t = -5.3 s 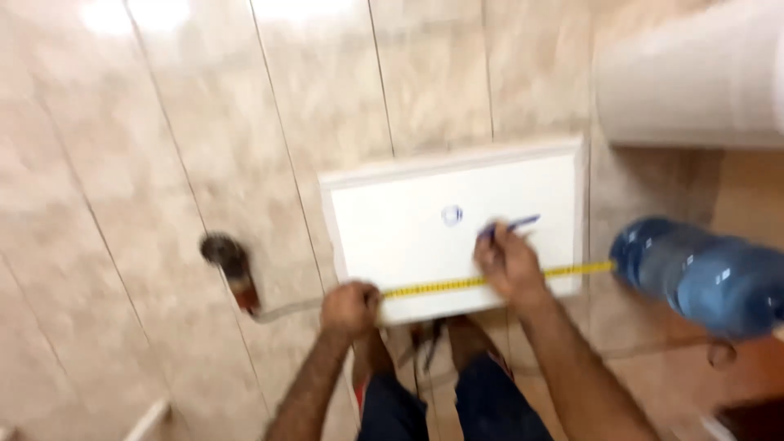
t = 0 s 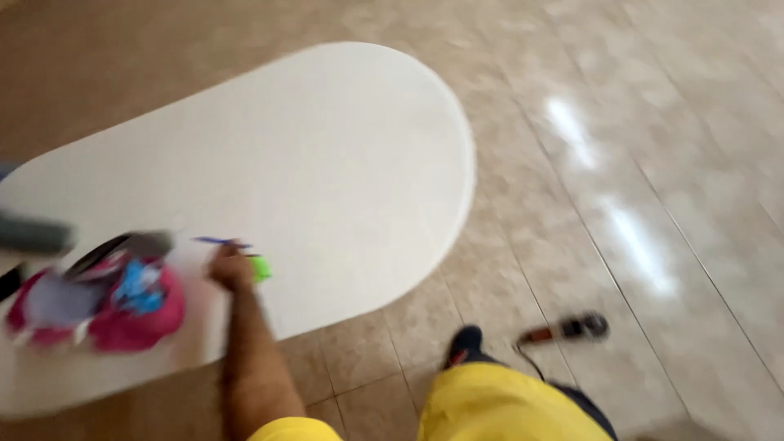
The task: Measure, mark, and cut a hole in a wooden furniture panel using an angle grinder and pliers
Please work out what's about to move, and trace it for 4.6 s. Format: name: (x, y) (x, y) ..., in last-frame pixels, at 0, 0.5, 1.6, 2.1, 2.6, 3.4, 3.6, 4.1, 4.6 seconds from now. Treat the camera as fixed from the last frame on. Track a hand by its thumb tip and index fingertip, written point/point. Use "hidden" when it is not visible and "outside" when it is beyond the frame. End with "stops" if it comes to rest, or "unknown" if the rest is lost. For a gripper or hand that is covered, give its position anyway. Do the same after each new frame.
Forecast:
blue pen: (220, 241) (195, 186) (228, 152) hidden hidden hidden hidden hidden hidden
green tape measure with yellow blade: (257, 267) (221, 213) (245, 179) hidden hidden hidden hidden hidden hidden
corded angle grinder with toothed blade: (567, 330) (567, 330) (567, 330) (567, 330) (567, 330) (570, 323) (582, 330) (710, 399) outside
left hand: (232, 240)/(233, 239) (194, 180)/(200, 193) (220, 140)/(223, 126) unknown
right hand: (640, 424)/(638, 423) outside outside outside outside (531, 433)/(528, 435) (518, 410)/(522, 415) (658, 421)/(654, 419) outside

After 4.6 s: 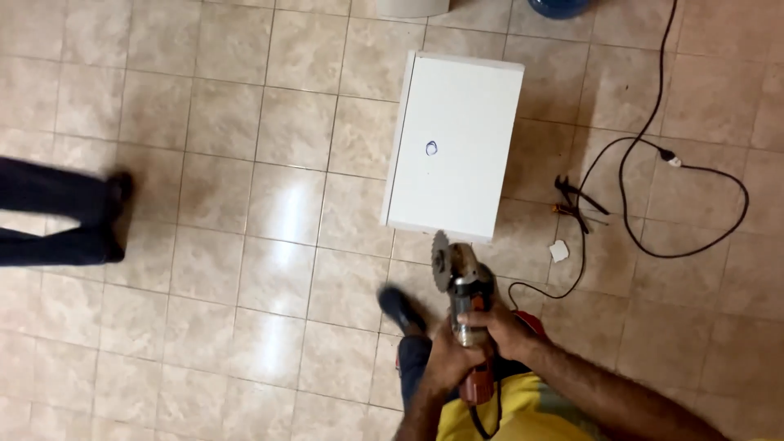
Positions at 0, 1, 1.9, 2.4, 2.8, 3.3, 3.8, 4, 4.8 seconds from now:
corded angle grinder with toothed blade: (468, 306) (460, 176) (445, 150) (444, 151) (444, 146) (445, 144) (446, 143) (446, 141) (447, 147)
left hand: (487, 349)/(479, 323) (477, 223)/(456, 213) (447, 170)/(444, 180) (461, 187)/(442, 190) (463, 180)/(442, 183) (464, 179)/(442, 179) (466, 173)/(443, 176) (463, 169)/(442, 175) (464, 178)/(443, 182)
right hand: (460, 319)/(460, 297) (452, 177)/(454, 200) (440, 152)/(447, 183) (445, 151)/(452, 185) (434, 143)/(448, 177) (424, 168)/(452, 175) stops

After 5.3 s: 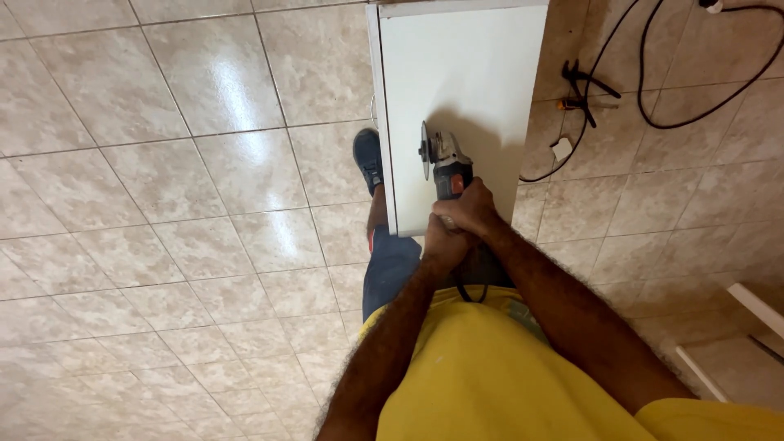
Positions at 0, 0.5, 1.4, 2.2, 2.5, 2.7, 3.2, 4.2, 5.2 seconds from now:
corded angle grinder with toothed blade: (452, 176) (453, 176) (452, 176) (461, 177) (476, 183) (478, 181) (478, 181) (478, 176) (477, 173)
left hand: (483, 228)/(453, 212) (485, 229)/(454, 213) (485, 225)/(456, 207) (487, 233)/(460, 221) (513, 243)/(475, 225) (514, 240)/(476, 224) (513, 238)/(478, 224) (512, 234)/(479, 219) (513, 234)/(480, 216)
right hand: (435, 210)/(463, 192) (434, 210)/(464, 192) (434, 210)/(463, 191) (444, 216)/(470, 196) (456, 218)/(481, 196) (460, 216)/(478, 198) (460, 214)/(480, 198) (463, 212)/(484, 194) (455, 209)/(482, 191)

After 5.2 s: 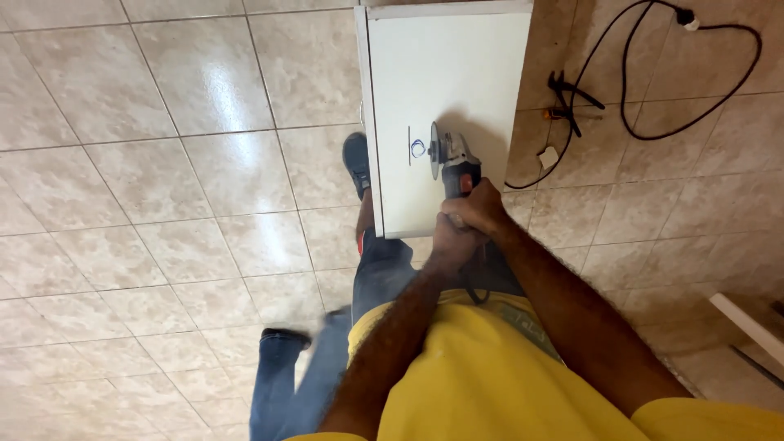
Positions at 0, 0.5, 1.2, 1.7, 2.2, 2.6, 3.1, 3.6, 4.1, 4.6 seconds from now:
corded angle grinder with toothed blade: (461, 175) (460, 174) (461, 174) (504, 181) (484, 197) (475, 172) (477, 140) (464, 141) stops
left hand: (495, 235)/(463, 218) (494, 235)/(464, 218) (494, 236)/(464, 219) (539, 247)/(499, 226) (538, 248)/(503, 235) (550, 190)/(521, 188) (558, 137)/(525, 143) (531, 141)/(512, 147) (529, 131)/(508, 134) (525, 134)/(508, 134)
right hand: (438, 210)/(466, 193) (438, 209)/(467, 194) (444, 209)/(469, 193) (487, 215)/(497, 203) (478, 229)/(489, 206) (497, 204)/(501, 183) (507, 175)/(501, 135) (498, 159)/(490, 124) stops

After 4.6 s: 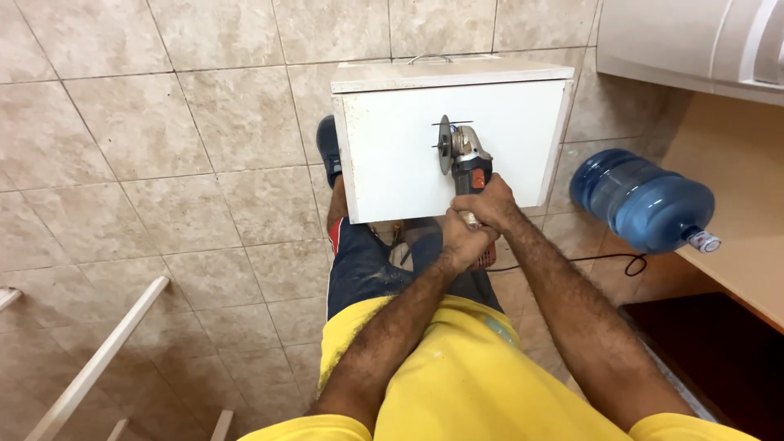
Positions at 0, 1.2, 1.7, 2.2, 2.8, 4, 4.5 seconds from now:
corded angle grinder with toothed blade: (470, 172) (488, 167) (499, 172) (496, 170) (495, 167) (496, 169) (521, 199)
left hand: (508, 229)/(479, 212) (523, 234)/(490, 214) (530, 232)/(497, 214) (535, 229)/(500, 210) (531, 228)/(497, 211) (531, 229)/(500, 210) (512, 261)/(488, 237)
right hand: (456, 206)/(475, 192) (467, 207)/(488, 190) (482, 205)/(496, 192) (480, 204)/(497, 189) (480, 203)/(499, 187) (479, 202)/(494, 189) (487, 220)/(501, 217)

